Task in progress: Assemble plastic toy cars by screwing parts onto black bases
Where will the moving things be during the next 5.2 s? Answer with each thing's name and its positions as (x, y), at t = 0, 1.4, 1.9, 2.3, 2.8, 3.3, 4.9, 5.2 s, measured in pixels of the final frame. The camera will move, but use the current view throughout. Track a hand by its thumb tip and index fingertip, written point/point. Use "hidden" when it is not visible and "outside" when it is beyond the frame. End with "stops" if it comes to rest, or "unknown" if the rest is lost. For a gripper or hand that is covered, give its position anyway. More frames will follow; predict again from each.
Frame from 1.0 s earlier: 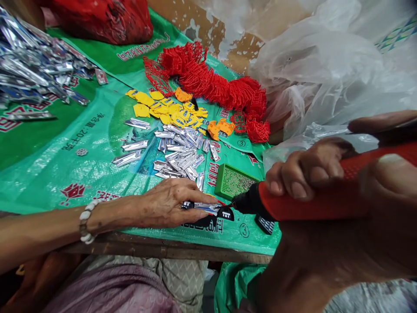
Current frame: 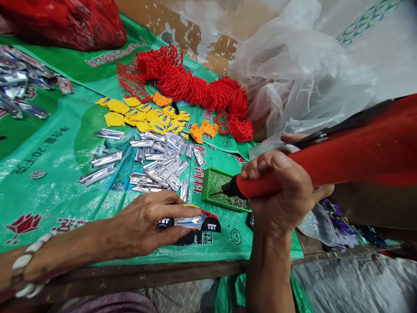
red electric screwdriver: (339, 158) hidden hidden hidden hidden hidden (264, 53) (264, 53)
assembled toy car with silver side panels: (188, 223) (191, 222) (194, 221) (194, 221) (194, 220) (184, 210) outside hidden
left hand: (187, 227)/(204, 213) (192, 231)/(201, 212) (191, 228)/(200, 208) (192, 227)/(200, 209) (193, 229)/(200, 212) (185, 214)/(199, 197) outside unknown

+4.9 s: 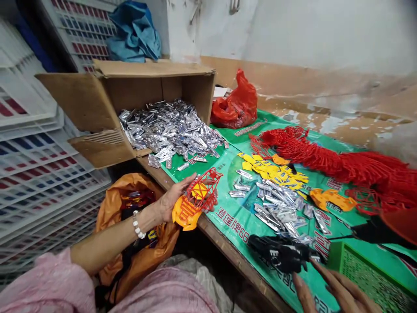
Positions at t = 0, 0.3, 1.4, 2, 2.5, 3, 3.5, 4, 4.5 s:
assembled toy car with silver side panels: (197, 198) (130, 207) hidden hidden hidden hidden hidden hidden hidden
black toy car base: hidden hidden hidden hidden (285, 230) (268, 236) (269, 244) (266, 240) (274, 241)
red plastic roll cage: hidden hidden hidden (268, 140) (303, 224) (315, 256) (273, 244) (274, 240) (298, 251)
left hand: (199, 174)/(212, 187) (146, 187)/(148, 191) (240, 163)/(236, 165) (268, 154)/(263, 153) (322, 230)/(308, 241) (269, 244)/(280, 231) (252, 251)/(272, 205) (252, 251)/(270, 206) (260, 254)/(283, 215)

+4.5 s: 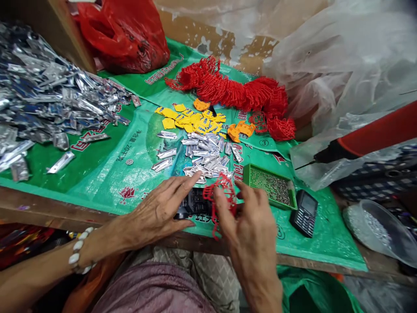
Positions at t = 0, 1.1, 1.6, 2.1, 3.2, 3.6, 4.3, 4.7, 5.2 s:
black toy car base: (201, 205) (193, 208) (197, 211) (205, 212) (209, 213) (207, 209) (203, 209) stops
red plastic roll cage: (222, 200) (192, 204) (197, 206) (208, 209) (213, 208) (213, 207) (206, 209) stops
orange plastic car hood: (234, 132) (234, 132) (234, 132) (234, 132) (248, 203) (242, 211) (244, 233) (183, 234) (183, 204)
left hand: (194, 221)/(202, 175) (189, 230)/(182, 163) (190, 234)/(200, 172) (203, 232)/(215, 192) (207, 220)/(214, 197) (208, 218)/(211, 200) (210, 252)/(214, 211) (189, 233)/(197, 189) (186, 218)/(194, 185)
right hand: (214, 191)/(227, 182) (199, 215)/(200, 193) (195, 217)/(197, 196) (223, 205)/(222, 182) (255, 202)/(248, 204) (255, 220)/(250, 209) (233, 237)/(254, 205) (193, 245)/(190, 246) (194, 218)/(189, 225)

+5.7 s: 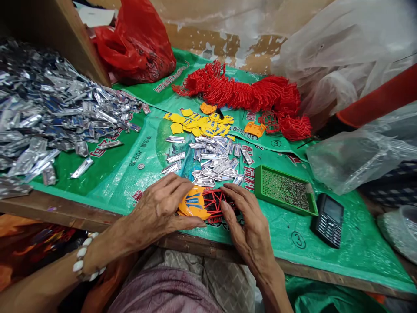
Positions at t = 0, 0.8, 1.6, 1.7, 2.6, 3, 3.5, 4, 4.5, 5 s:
black toy car base: (210, 209) (209, 209) (207, 211) (207, 212) (239, 223) (233, 232) (233, 241) (228, 251) (232, 252) (227, 234)
red plastic roll cage: (215, 204) (215, 204) (210, 207) (209, 208) (209, 226) (209, 235) (209, 244) (221, 244) (236, 243) (257, 243)
orange plastic car hood: (194, 203) (195, 206) (192, 209) (192, 210) (233, 183) (230, 191) (231, 201) (227, 212) stops
left hand: (204, 221)/(198, 191) (203, 221)/(200, 189) (196, 228)/(200, 195) (197, 230)/(200, 192) (216, 203)/(222, 171) (228, 201)/(236, 197) (232, 206)/(236, 208) (230, 222)/(224, 221) (228, 219)/(221, 229) (229, 211)/(229, 210)
right hand: (224, 203)/(221, 189) (221, 204)/(219, 191) (206, 221)/(203, 189) (206, 223)/(202, 188) (254, 227)/(230, 200) (250, 231)/(238, 205) (246, 241)/(237, 212) (240, 256)/(231, 222) (243, 251)/(233, 226) (241, 255)/(219, 203)

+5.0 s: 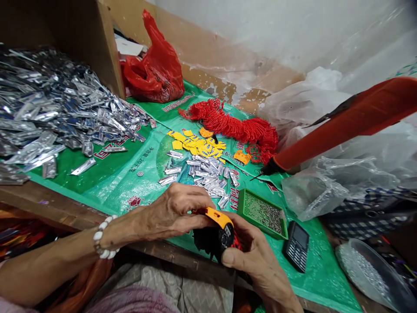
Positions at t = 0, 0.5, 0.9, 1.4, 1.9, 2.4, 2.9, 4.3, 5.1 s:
black toy car base: (213, 239) (211, 234) (203, 219) (208, 223) (213, 228) (220, 233) (221, 232) (215, 230) (215, 229)
red plastic roll cage: (236, 241) (226, 235) (203, 216) (214, 220) (217, 224) (223, 231) (224, 230) (216, 225) (214, 226)
orange plastic car hood: (218, 217) (200, 222) (193, 213) (192, 217) (198, 228) (201, 236) hidden (198, 229) (201, 232)
yellow plastic car roof: hidden hidden hidden hidden hidden hidden (214, 152) (238, 224) (229, 217)
left hand: (217, 219)/(217, 219) (192, 208)/(202, 216) (191, 228)/(199, 214) (194, 225)/(205, 210) (207, 239)/(213, 208) (207, 237)/(211, 215) (207, 230)/(212, 215) (201, 228)/(211, 212) (202, 231)/(212, 212)
right hand: (223, 254)/(208, 214) (202, 245)/(202, 210) (195, 220)/(193, 203) (205, 229)/(217, 195) (221, 237)/(236, 192) (218, 163)/(216, 158) (211, 150)/(214, 147) (238, 230)/(240, 219) (224, 223)/(223, 208)

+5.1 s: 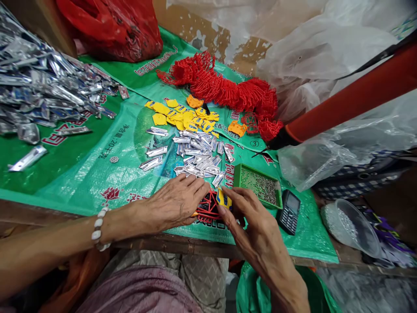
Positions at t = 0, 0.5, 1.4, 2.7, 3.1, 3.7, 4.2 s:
red electric screwdriver: (352, 100) (352, 100) (352, 100) (352, 100) outside outside outside
black toy car base: (210, 210) (212, 211) (214, 213) (212, 209) (210, 212) (222, 213) (224, 213)
red plastic roll cage: (208, 206) (208, 209) (213, 210) (217, 205) (214, 209) (225, 211) (227, 211)
orange plastic car hood: (195, 214) (195, 214) hidden (192, 204) (191, 208) (201, 208) (203, 209)
yellow plastic car roof: (224, 199) (219, 200) (218, 204) (212, 202) (210, 204) (221, 209) (222, 210)
left hand: (196, 213)/(205, 193) (196, 214)/(206, 193) (195, 213)/(204, 195) (193, 208)/(215, 201) (188, 206)/(214, 202) (197, 208)/(223, 207) (197, 207)/(228, 206)
right hand: (219, 207)/(217, 189) (212, 212)/(214, 192) (217, 213)/(217, 197) (222, 211)/(241, 180) (358, 115)/outside (370, 114)/(368, 116) (320, 135)/(320, 138)

